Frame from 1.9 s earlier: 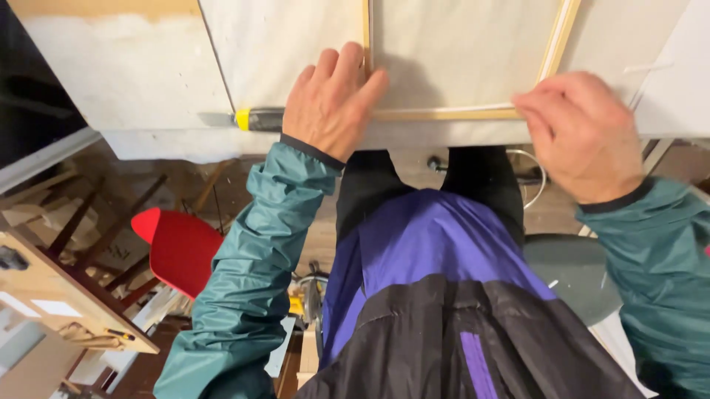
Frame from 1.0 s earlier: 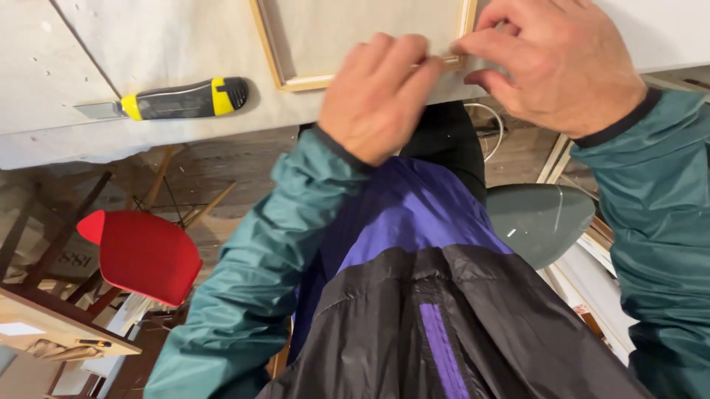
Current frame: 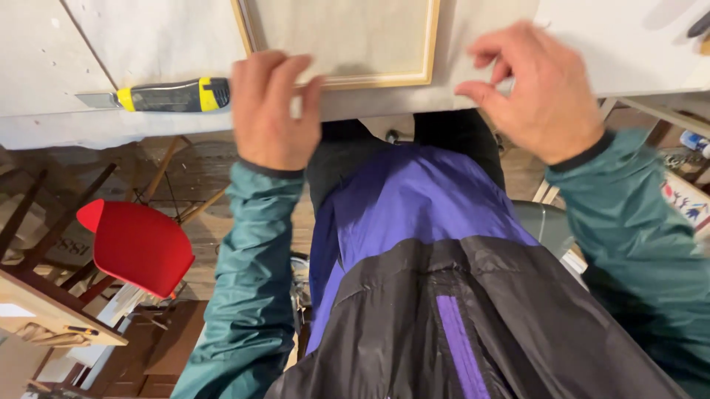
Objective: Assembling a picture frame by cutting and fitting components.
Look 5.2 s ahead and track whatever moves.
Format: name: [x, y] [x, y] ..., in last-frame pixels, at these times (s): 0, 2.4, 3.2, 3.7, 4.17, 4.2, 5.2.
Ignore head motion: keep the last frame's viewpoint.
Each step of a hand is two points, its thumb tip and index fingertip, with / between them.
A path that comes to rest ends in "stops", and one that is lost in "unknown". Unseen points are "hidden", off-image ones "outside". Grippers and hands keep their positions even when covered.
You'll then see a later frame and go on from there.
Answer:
yellow and black utility knife: [164, 96] [164, 96] [164, 96] [164, 96] [226, 131] [239, 143] [493, 175]
thin white spacer strip: hidden hidden [363, 99] [403, 94] [403, 94] [403, 94] [314, 87]
left hand: [317, 79]/[308, 57] [347, 124]/[342, 108] [313, 53]/[294, 41] [265, 81]/[250, 58] [211, 161]/[220, 128] [235, 173]/[244, 142] [417, 85]/[432, 64]

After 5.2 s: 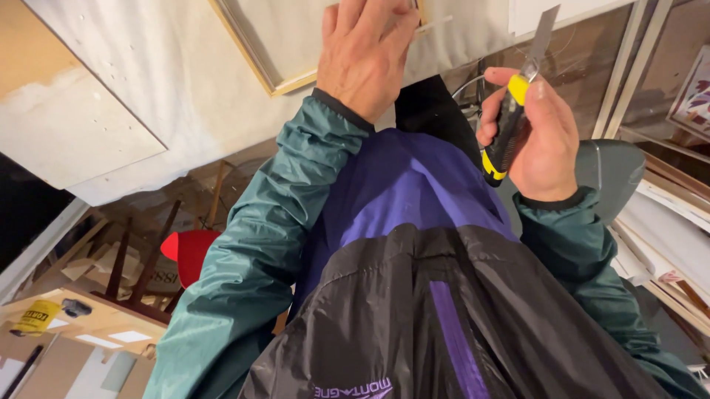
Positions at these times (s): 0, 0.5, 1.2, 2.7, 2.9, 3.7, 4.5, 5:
yellow and black utility knife: [510, 113] [502, 105] [444, 87] [437, 68] [436, 66] [457, 5] outside hidden
thin white spacer strip: [311, 75] [308, 74] [302, 67] hidden hidden [300, 89] [409, 30] [323, 63]
right hand: [543, 85]/[496, 80] [475, 98]/[484, 91] [417, 84]/[439, 59] [406, 78]/[429, 67] [409, 83]/[432, 66] [412, 17]/[433, 24] outside unknown

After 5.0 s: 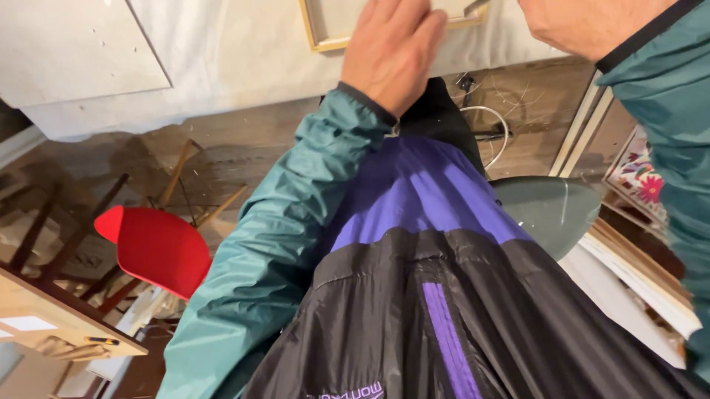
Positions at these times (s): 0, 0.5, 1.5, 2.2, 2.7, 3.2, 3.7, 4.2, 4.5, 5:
yellow and black utility knife: hidden hidden [487, 156] [419, 194] [377, 199] [447, 208] [456, 227] [463, 201] [507, 220] [579, 126]
thin white spacer strip: [338, 41] [321, 58] [407, 142] [377, 141] [354, 147] [363, 152] [354, 149] [407, 161] [269, 112] [168, 88]
left hand: [437, 40]/[436, 25] [419, 52]/[416, 41] [394, 160]/[400, 140] [372, 156]/[373, 147] [350, 159]/[348, 152] [360, 169]/[361, 142] [359, 161]/[352, 148] [399, 179]/[396, 161] [240, 89]/[213, 81] [71, 77]/[80, 76]

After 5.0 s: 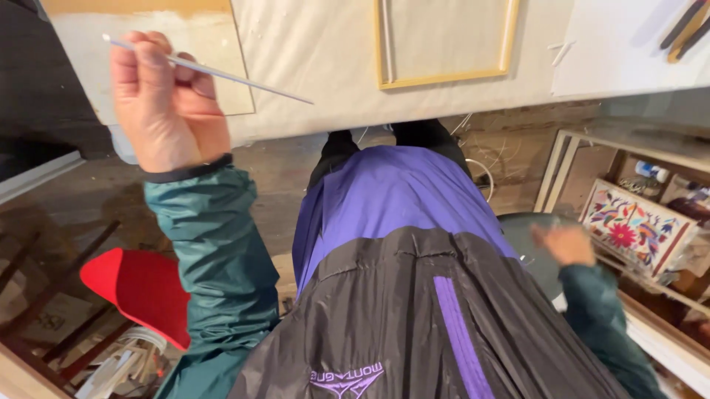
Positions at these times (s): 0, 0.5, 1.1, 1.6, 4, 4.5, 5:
light wooden picture frame: [446, 38] [446, 38] [446, 38] [305, 55] [339, 58] stops
yellow and black utility knife: [525, 136] outside outside outside hidden [347, 77] [190, 115]
thin white spacer strip: [209, 71] [366, 98] [416, 71] [338, 91] [324, 88] [152, 155] [128, 196]
left hand: [143, 50]/[147, 52] [316, 92]/[312, 91] [276, 94]/[272, 91] [276, 81]/[267, 70] [318, 90]/[313, 77] [166, 124]/[159, 111] [157, 125]/[147, 104]
right hand: [534, 232]/[543, 239] outside [473, 66]/[471, 63] [391, 89]/[391, 85] unknown

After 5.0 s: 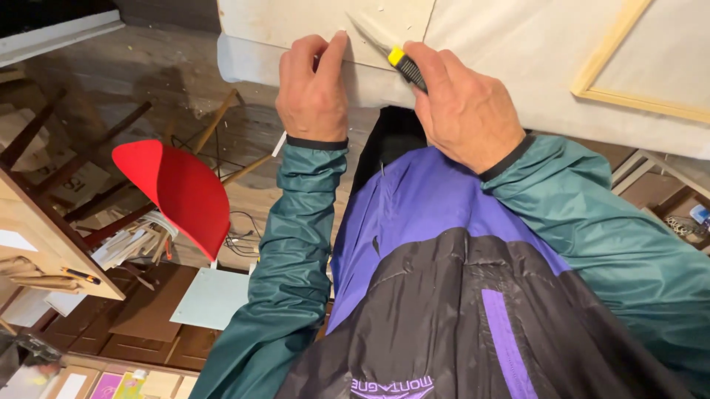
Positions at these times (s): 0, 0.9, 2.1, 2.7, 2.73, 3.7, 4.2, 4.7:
light wooden picture frame: [671, 55] [671, 55] [671, 55] [671, 55] [671, 55] [671, 55] outside outside
yellow and black utility knife: [408, 69] [398, 68] [388, 70] [452, 55] [458, 53] [462, 44] stops
thin white spacer strip: [280, 144] [277, 136] [272, 144] [339, 58] [347, 60] [675, 92] [684, 88] [635, 93]
left hand: [331, 60]/[341, 32] [334, 56]/[338, 33] [331, 56]/[335, 37] [353, 49]/[346, 26] [365, 50]/[355, 27] [596, 90]/[640, 53] [599, 83]/[615, 75] outside
right hand: [417, 95]/[411, 44] [415, 95]/[402, 43] [412, 91]/[409, 65] [464, 91]/[489, 47] [466, 91]/[496, 40] outside outside outside

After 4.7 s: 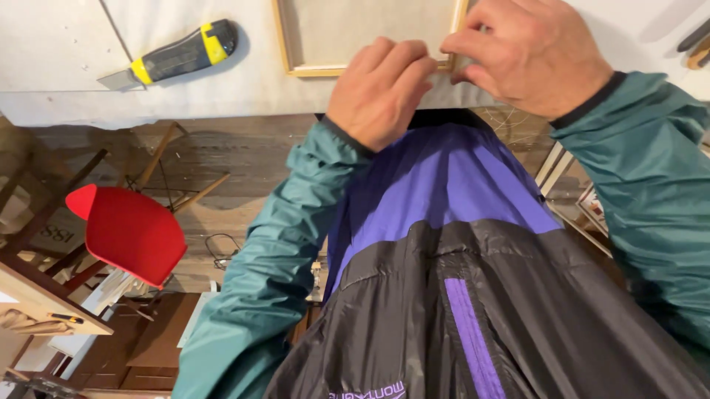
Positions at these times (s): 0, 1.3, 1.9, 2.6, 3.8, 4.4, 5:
light wooden picture frame: [368, 28] [376, 30] outside outside outside hidden hidden
thin white spacer strip: [327, 67] [377, 67] [373, 74] [348, 98] [102, 129] [88, 91] hidden
left hand: [420, 84]/[429, 60] [317, 76]/[304, 71] [306, 83]/[277, 36] [263, 113]/[237, 46] [53, 224]/outside outside unknown
right hand: [464, 80]/[459, 47] [468, 88]/[473, 56] [446, 74]/[464, 41] [441, 98]/[438, 63] [196, 4]/outside outside unknown

